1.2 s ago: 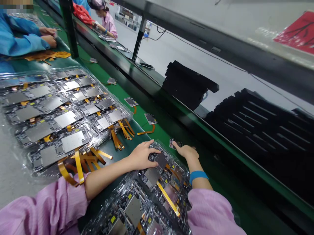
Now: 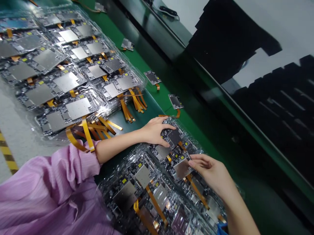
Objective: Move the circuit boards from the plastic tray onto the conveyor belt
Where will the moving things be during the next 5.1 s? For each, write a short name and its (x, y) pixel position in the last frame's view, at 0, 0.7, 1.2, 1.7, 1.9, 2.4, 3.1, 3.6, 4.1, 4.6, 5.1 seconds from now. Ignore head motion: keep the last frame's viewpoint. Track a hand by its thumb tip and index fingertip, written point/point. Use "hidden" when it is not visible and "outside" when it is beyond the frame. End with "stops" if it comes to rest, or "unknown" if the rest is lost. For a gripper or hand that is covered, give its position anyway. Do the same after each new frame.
circuit board with orange ribbon cable: (176, 101) (176, 101) (186, 110) (184, 113) (183, 115) (188, 114) (219, 164) (195, 156) (192, 156) stops
circuit board with orange ribbon cable: (153, 78) (153, 78) (153, 78) (153, 78) (153, 78) (153, 78) (153, 78) (153, 78) (153, 78) (153, 78) (188, 118)
left hand: (168, 146)/(175, 128) (169, 147)/(176, 128) (170, 149)/(178, 129) (171, 149)/(178, 129) (175, 149)/(180, 125) (169, 124)/(173, 117) (167, 126)/(172, 118) (167, 126)/(172, 118) (171, 148)/(178, 134) stops
right hand: (188, 160)/(188, 158) (191, 154)/(192, 153) (185, 114)/(194, 114) unknown

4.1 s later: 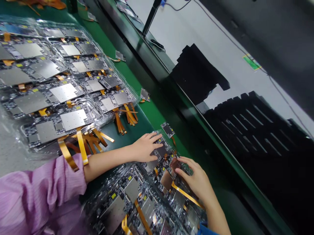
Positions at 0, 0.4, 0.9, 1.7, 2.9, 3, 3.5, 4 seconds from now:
circuit board with orange ribbon cable: (168, 130) (168, 130) (172, 134) (208, 195) hidden hidden hidden hidden
circuit board with orange ribbon cable: (145, 95) (145, 95) (145, 95) (145, 95) (145, 95) (145, 95) (164, 122) (165, 121)
right hand: (179, 167)/(177, 159) (184, 137)/(186, 135) (177, 133)/(180, 131) (214, 189)/(212, 184) (188, 141)/(190, 141) (174, 127)/(177, 129) (172, 125)/(174, 121) (170, 121)/(175, 122)

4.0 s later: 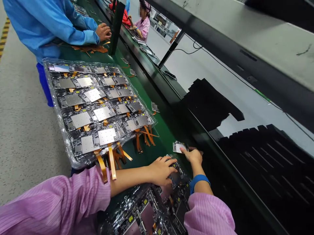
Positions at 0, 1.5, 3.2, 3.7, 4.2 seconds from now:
circuit board with orange ribbon cable: (179, 148) (207, 228) outside stops
circuit board with orange ribbon cable: (155, 108) (155, 108) (170, 135) (168, 125) (171, 133)
left hand: (172, 183)/(177, 171) (168, 182)/(174, 172) (184, 144)/(181, 142) (175, 127)/(177, 123) (185, 139)/(179, 137)
right hand: (181, 147)/(186, 148) (197, 222)/(201, 213) unknown

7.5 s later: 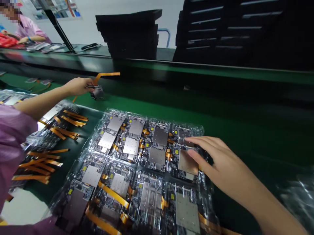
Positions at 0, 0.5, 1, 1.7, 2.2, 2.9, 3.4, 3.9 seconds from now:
circuit board with orange ribbon cable: (98, 93) (102, 94) (106, 95) (111, 98) (124, 94) (180, 125) (189, 142) (189, 144)
left hand: (94, 91)/(92, 84) (99, 93)/(97, 83) (103, 92)/(101, 84) (109, 92)/(108, 91) (122, 88)/(122, 86) (181, 113)/(180, 115) (193, 127)/(192, 128) (188, 131)/(188, 129)
right hand: (192, 147)/(184, 139) (177, 137)/(184, 147) (174, 137)/(178, 144) (171, 149)/(176, 153) (169, 141)/(175, 145) (185, 150)/(177, 145) (218, 163)/(207, 158) (215, 156)/(217, 156)

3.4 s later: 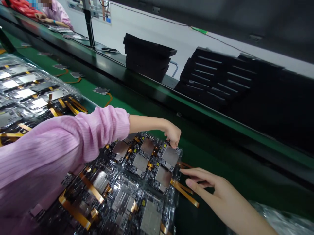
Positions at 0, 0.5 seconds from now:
right hand: (186, 177)/(179, 174) (185, 173)/(186, 175)

